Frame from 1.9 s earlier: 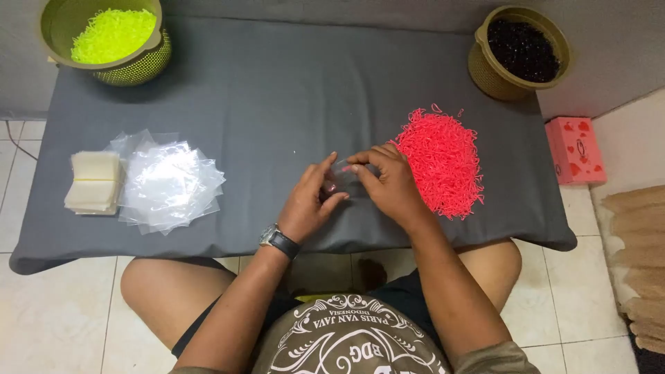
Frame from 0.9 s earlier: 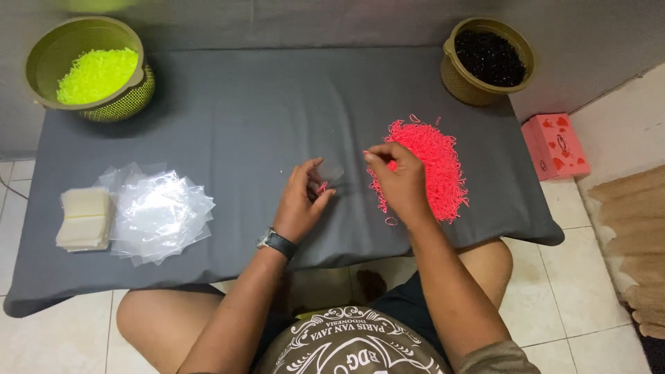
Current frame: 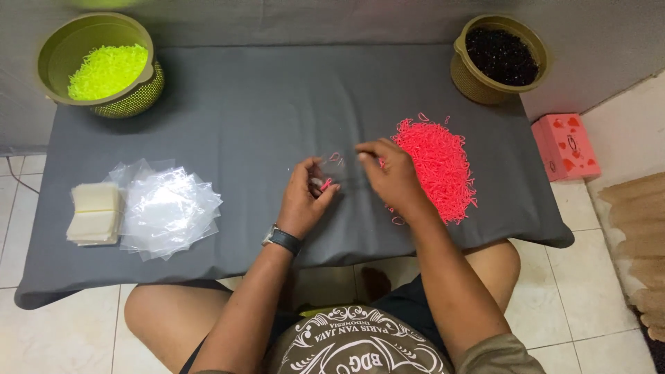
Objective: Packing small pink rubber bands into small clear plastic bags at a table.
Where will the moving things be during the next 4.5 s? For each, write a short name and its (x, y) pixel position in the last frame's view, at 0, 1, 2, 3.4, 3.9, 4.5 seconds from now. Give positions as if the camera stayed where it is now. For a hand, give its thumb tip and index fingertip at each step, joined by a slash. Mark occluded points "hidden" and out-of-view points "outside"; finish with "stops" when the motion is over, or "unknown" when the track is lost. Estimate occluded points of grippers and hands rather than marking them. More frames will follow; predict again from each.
small clear plastic bag: (328, 177) (324, 174) (325, 178) (321, 176) (318, 173) (309, 169)
left hand: (337, 190)/(318, 161) (332, 185)/(311, 159) (335, 190)/(318, 164) (333, 188)/(313, 161) (331, 184)/(309, 159) (322, 178)/(294, 156)
right hand: (362, 157)/(353, 151) (339, 146)/(343, 146) (388, 162)/(388, 151) (330, 163)/(327, 159) (343, 152)/(334, 145) (332, 156)/(335, 153)

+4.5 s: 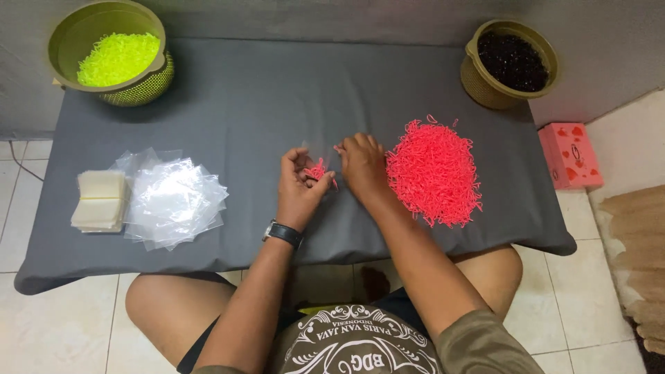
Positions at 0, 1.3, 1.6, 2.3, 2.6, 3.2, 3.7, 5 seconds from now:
small clear plastic bag: (317, 164) (326, 168) stops
left hand: (330, 174)/(303, 150) (337, 182)/(316, 152) (335, 180)/(314, 152) (336, 180)/(313, 151) (338, 181)/(315, 151) (338, 182)/(320, 153) (339, 184)/(322, 153) (337, 179)/(315, 150)
right hand: (340, 153)/(343, 150) (346, 137)/(349, 140) (331, 148)/(332, 150) (425, 132)/(423, 130) (429, 129)/(427, 124) (395, 142)/(393, 135) (346, 156)/(341, 154) (355, 146)/(348, 142)

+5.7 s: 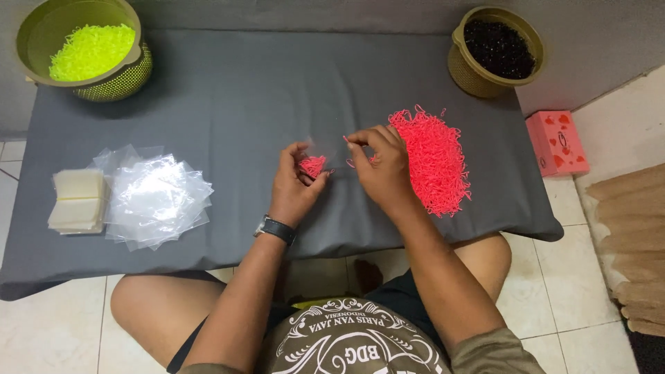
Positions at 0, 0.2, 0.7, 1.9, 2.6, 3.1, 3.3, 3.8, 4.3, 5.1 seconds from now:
small clear plastic bag: (314, 162) (315, 163) (298, 155) (309, 162) (310, 162) (310, 162) (311, 162) (311, 161) (314, 158) (323, 168)
left hand: (326, 176)/(305, 147) (325, 177)/(306, 147) (314, 168)/(284, 143) (323, 176)/(297, 145) (325, 179)/(301, 148) (324, 176)/(301, 147) (324, 176)/(301, 145) (324, 177)/(301, 146) (318, 170)/(309, 153) (329, 179)/(322, 164)
right hand: (349, 145)/(348, 141) (330, 150)/(326, 145) (330, 182)/(333, 168) (355, 170)/(359, 170) (357, 165)/(363, 162) (352, 160)/(356, 156) (350, 156)/(355, 155) (326, 138)/(323, 141) (389, 170)/(387, 164) (335, 155)/(334, 153)

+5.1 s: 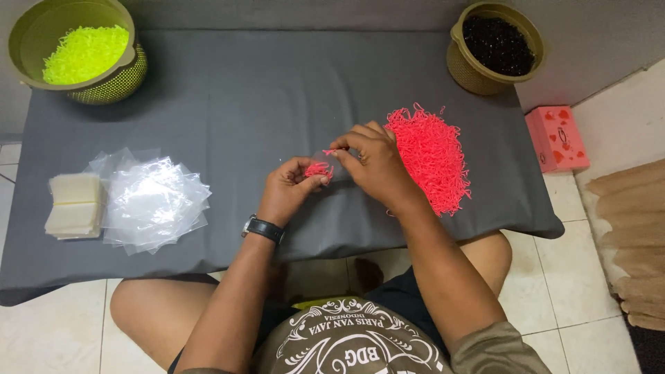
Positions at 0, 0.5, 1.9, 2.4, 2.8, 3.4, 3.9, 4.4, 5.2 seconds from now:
small clear plastic bag: (321, 167) (319, 170) (318, 166) (311, 159) (309, 155) (325, 162) (319, 166) (320, 165) (322, 171)
left hand: (327, 178)/(320, 163) (327, 179)/(321, 164) (324, 174)/(321, 164) (321, 171)/(316, 164) (317, 167)/(315, 164) (321, 172)/(323, 172) (317, 169)/(315, 161) (320, 171)/(315, 161) (326, 178)/(322, 162)
right hand: (333, 155)/(332, 153) (332, 155)/(329, 152) (333, 141)/(321, 131) (343, 179)/(358, 156) (347, 176)/(355, 157) (328, 163)/(333, 157) (366, 158)/(368, 146) (372, 158)/(368, 150) (337, 149)/(329, 144)

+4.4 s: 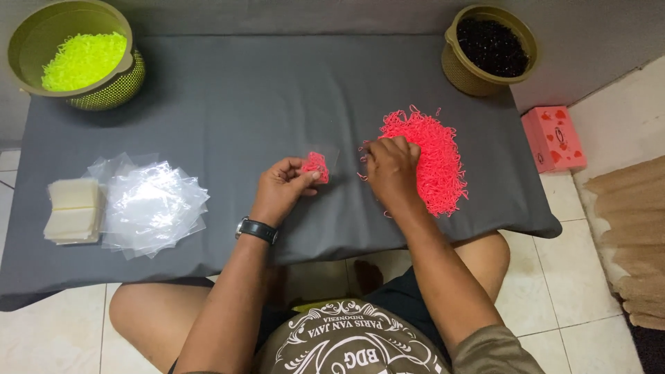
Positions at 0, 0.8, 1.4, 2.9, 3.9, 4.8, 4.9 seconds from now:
small clear plastic bag: (318, 166) (319, 173) (291, 150) (193, 27) (205, 45) stops
left hand: (318, 173)/(313, 163) (325, 180)/(321, 164) (297, 156)/(294, 150) (244, 81)/(219, 65) (254, 178)/(247, 156) (138, 203)/(134, 180) (140, 204)/(134, 180)
right hand: (370, 160)/(366, 151) (335, 150)/(327, 146) (329, 189)/(326, 169) (324, 186)/(321, 172) (350, 185)/(361, 161) unknown

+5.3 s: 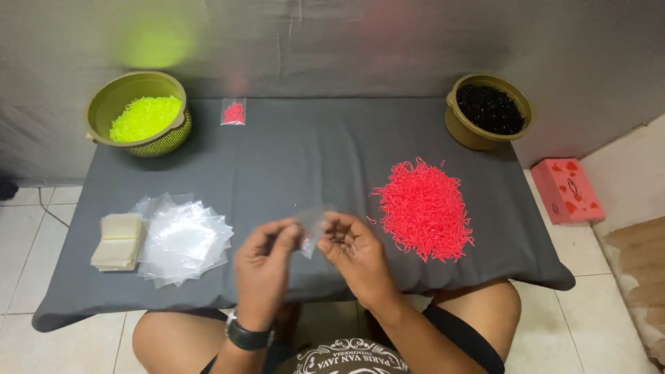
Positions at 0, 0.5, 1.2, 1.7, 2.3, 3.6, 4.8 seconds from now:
small clear plastic bag: (311, 232) (337, 239) (340, 240) (332, 222) (334, 214) stops
left hand: (290, 230)/(293, 224) (325, 238)/(326, 228) (348, 255)/(342, 218) (340, 232)/(330, 200) (344, 226)/(331, 200) (342, 225)/(330, 205) (342, 225)/(328, 204)
right hand: (323, 241)/(328, 215) (346, 234)/(352, 234) (353, 243)/(342, 238) (396, 220)/(401, 204) (360, 204)/(361, 199) (344, 206)/(342, 202) (367, 200)/(368, 192)

